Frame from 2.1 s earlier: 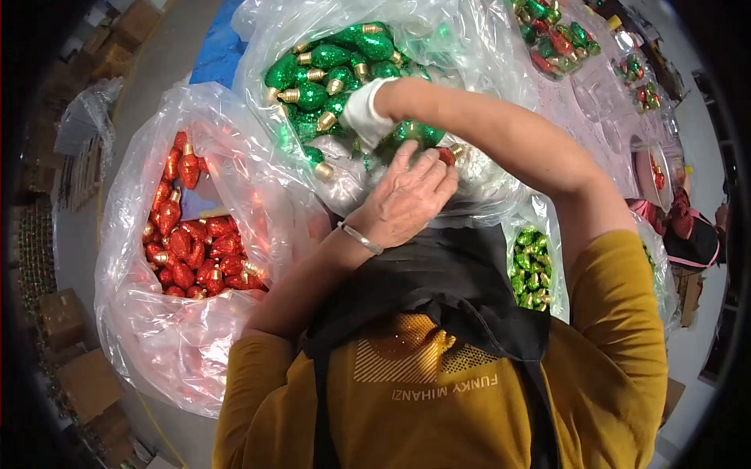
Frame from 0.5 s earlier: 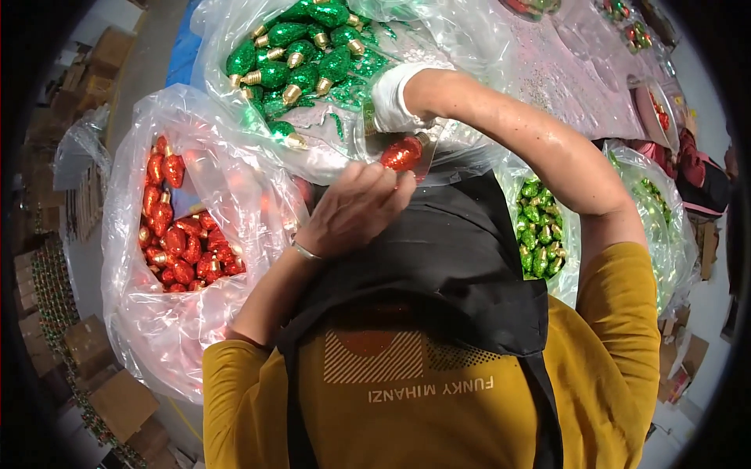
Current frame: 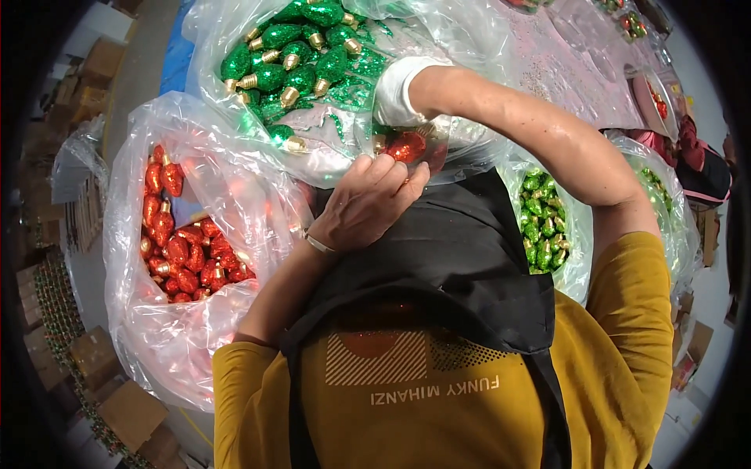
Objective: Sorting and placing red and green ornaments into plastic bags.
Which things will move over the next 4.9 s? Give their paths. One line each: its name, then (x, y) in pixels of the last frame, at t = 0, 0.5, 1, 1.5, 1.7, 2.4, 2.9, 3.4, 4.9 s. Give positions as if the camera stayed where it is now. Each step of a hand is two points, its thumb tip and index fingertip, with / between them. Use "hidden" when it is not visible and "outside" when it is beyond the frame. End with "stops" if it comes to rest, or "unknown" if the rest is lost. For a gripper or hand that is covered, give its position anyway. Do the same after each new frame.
clear plastic tub: (408, 138) (386, 140) (391, 130) (381, 104) stops
red glitter bulb ornament: (406, 147) (421, 132) stops
lime green glitter bulb ornament: (381, 112) (378, 140) (365, 122) (379, 119) (379, 119) (379, 119) (379, 119) (379, 119) hidden
dark green glitter bulb ornament: hidden hidden hidden (354, 47) (396, 64) (373, 71) (360, 76) (360, 76) hidden
lime green glitter bulb ornament: hidden hidden hidden hidden hidden hidden hidden (489, 150) (463, 138)
left hand: (391, 195)/(424, 165) (388, 190)/(420, 164) (386, 165)/(410, 141) (367, 96)/(376, 66) (382, 104)/(396, 89) (379, 91)/(391, 97) (145, 201)/(139, 200) (179, 244)/(172, 241) (404, 155)/(395, 134)
right hand: (385, 121)/(395, 112) (385, 147)/(396, 141) (384, 128)/(385, 123) (518, 142)/(515, 144) (532, 171)/(530, 175) (509, 230)/(512, 220) (535, 213)/(540, 198) (504, 159)/(484, 128) (464, 135)/(461, 117)

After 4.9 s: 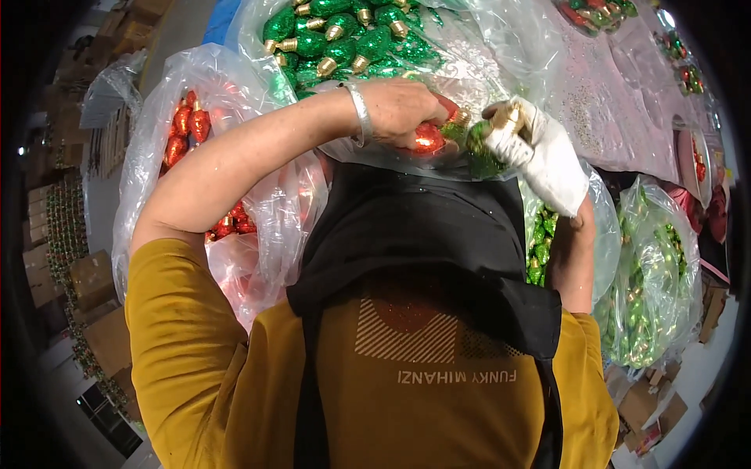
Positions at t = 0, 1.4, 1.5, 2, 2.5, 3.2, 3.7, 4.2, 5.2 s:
clear plastic tub: (437, 127) (389, 112) (391, 113) (426, 114) (428, 108) (416, 111) (416, 105) (397, 101) (397, 101)
lime green glitter bulb ornament: (487, 143) (392, 112) (395, 113) (445, 108) hidden hidden hidden hidden (388, 97)
red glitter bulb ornament: (422, 138) hidden hidden (444, 138) (435, 120) (416, 125) (401, 116) stops
dark green glitter bulb ornament: (372, 47) (372, 47) (372, 47) (379, 46) (425, 64) (420, 76) (417, 83) stops
left hand: (426, 146)/(422, 124) (405, 177)/(404, 172) (408, 173)/(413, 162) (417, 148)/(432, 113) (418, 157)/(401, 120) (424, 141)/(389, 106) (418, 93)/(420, 59) (408, 73)/(402, 42) (257, 218)/(262, 218)
right hand: (488, 140)/(491, 122) (409, 142)/(396, 133) (416, 145)/(401, 136) (385, 51)/(366, 44) (428, 46)/(436, 38) (420, 75)/(425, 70) (560, 238)/(563, 244) (533, 237)/(533, 235) (532, 53)/(514, 42)

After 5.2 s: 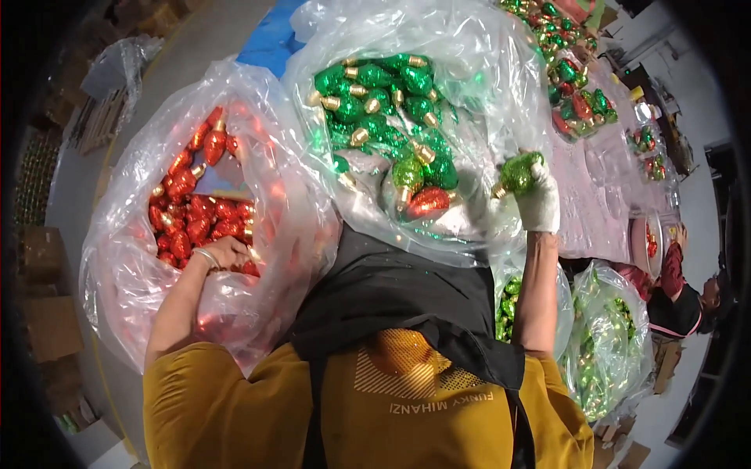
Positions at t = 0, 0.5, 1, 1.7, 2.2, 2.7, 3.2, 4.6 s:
clear plastic tub: (422, 182) (422, 182) (422, 182) (422, 182) (422, 182) (422, 182) (422, 182) (405, 182)
lime green glitter bulb ornament: (519, 174) (477, 200) (479, 212) (461, 204) (466, 208) (442, 149) (440, 148) hidden
red glitter bulb ornament: hidden (212, 230) (448, 166) (435, 166) (423, 153) (412, 146) (414, 138) (396, 140)
left hand: (241, 260)/(245, 261) (202, 225)/(205, 218) (418, 167)/(434, 149) (423, 174)/(437, 138) (416, 164)/(432, 142) (408, 158)/(416, 129) (408, 154)/(416, 125) (386, 152)/(390, 127)
right hand: (533, 168)/(518, 154) (469, 212)/(472, 182) (470, 222)/(472, 195) (450, 224)/(446, 202) (455, 206)/(449, 186) (427, 151)/(443, 135) (445, 175)/(443, 151) (415, 173)/(406, 140)

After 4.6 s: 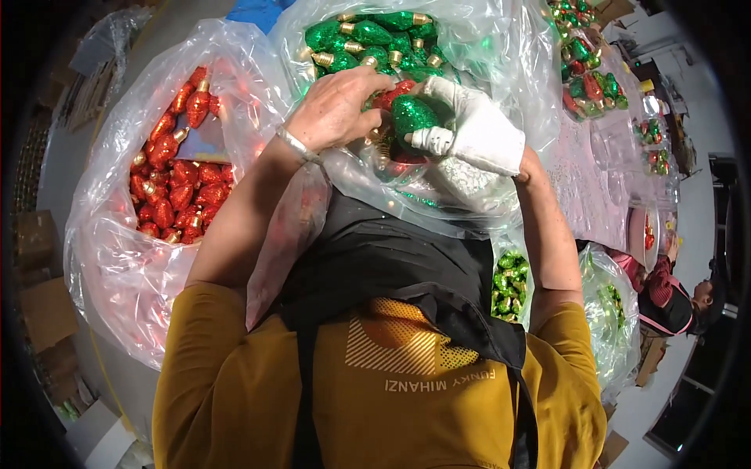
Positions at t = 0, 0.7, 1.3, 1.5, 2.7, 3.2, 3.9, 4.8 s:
clear plastic tub: (401, 143) (394, 124) (432, 132) (435, 132) (601, 152) (595, 84) (605, 98) (605, 98)
red glitter bulb ornament: (393, 97) (405, 84) (427, 88) (427, 88) (626, 138) hidden hidden hidden
dark green glitter bulb ornament: (414, 120) (398, 119) hidden hidden (604, 141) (609, 82) (617, 90) (617, 90)
left hand: (381, 110)/(387, 83) (400, 90)/(414, 67) (434, 140)/(455, 120) (435, 149)/(453, 122) (325, 172)/(325, 159) (299, 183)/(297, 173) (210, 170)/(192, 157) (225, 105)/(219, 101)
right hand: (414, 134)/(405, 97) (404, 126)/(408, 103) (437, 162)/(452, 149) (437, 165)/(448, 158) (609, 157)/(612, 151) (560, 66)/(569, 59) (535, 187)/(537, 180) (621, 111)/(629, 115)

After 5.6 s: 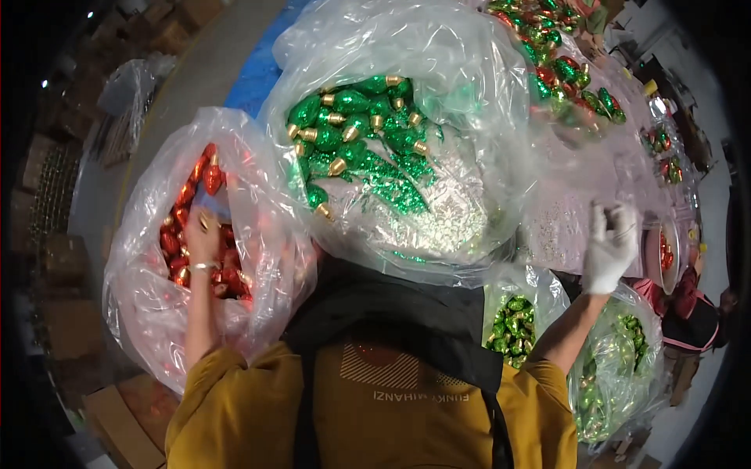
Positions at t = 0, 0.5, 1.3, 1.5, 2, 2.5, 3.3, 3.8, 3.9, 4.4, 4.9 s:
clear plastic tub: (593, 188) (442, 216) (444, 216) (444, 216) (444, 216) (443, 219) (399, 219) stops
red glitter bulb ornament: hidden hidden (337, 170) (376, 174) (452, 217) (367, 244) (367, 244) (367, 244) (367, 244) (367, 244) (381, 232)
dark green glitter bulb ornament: hidden hidden (345, 122) (370, 108) (470, 204) (388, 213) (388, 213) (388, 213) (388, 213) hidden hidden
lime green glitter bulb ornament: hidden hidden hidden hidden (518, 321) (510, 189) (390, 204) (398, 239) (398, 239) (397, 236) (402, 231)
left hand: (218, 210)/(215, 211) (397, 155)/(418, 138) (352, 122)/(346, 104) (378, 123)/(362, 89) (458, 219)/(480, 191) (416, 233)/(420, 214) (376, 243)/(369, 230) (367, 242)/(363, 233) (367, 244)/(365, 235) (362, 233)/(363, 227) (369, 234)/(367, 227)
right hand: (593, 206)/(601, 209) (446, 238)/(453, 227) (497, 331)/(501, 336) (492, 318)/(494, 328) (518, 317)/(527, 318) (510, 200)/(539, 162) (401, 212)/(388, 182) (419, 205)/(426, 192) (412, 221)/(414, 206) (419, 246)/(414, 228) (412, 248)/(392, 226)

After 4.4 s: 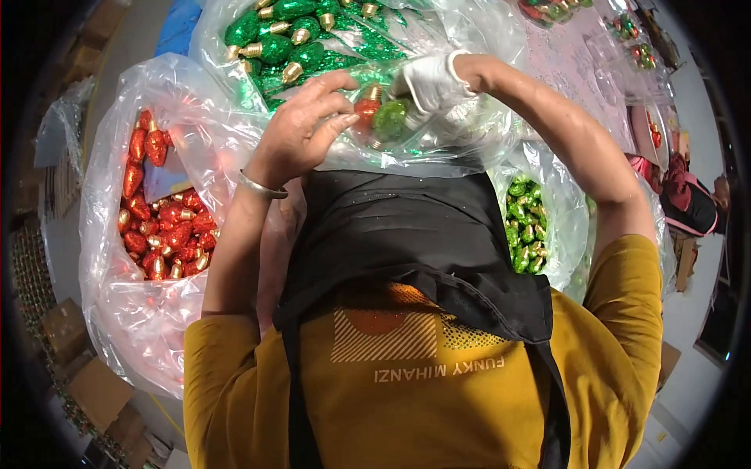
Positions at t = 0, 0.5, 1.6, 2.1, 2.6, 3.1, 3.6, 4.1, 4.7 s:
clear plastic tub: (381, 111) (385, 111) (378, 108) (394, 98) (395, 102) (396, 101) stops
red glitter bulb ornament: (366, 113) (380, 97) (366, 86) (380, 75) (380, 77) (382, 71) (384, 70) (390, 67) (395, 72)
dark green glitter bulb ornament: hidden hidden hidden (417, 96) (417, 96) (409, 94) (416, 94) (412, 99) (412, 110)
left hand: (348, 119)/(348, 112) (358, 118)/(353, 111) (378, 115)/(368, 110) (369, 97)/(361, 91) (370, 101)/(362, 94) (376, 105)/(371, 100) unknown
right hand: (418, 124)/(405, 108) (409, 129)/(378, 112) (387, 127)/(369, 111) (408, 109)/(385, 95) (400, 110)/(382, 98) (414, 79)/(410, 78) (410, 88)/(409, 83) (414, 99)/(402, 96) (429, 109)/(415, 102)

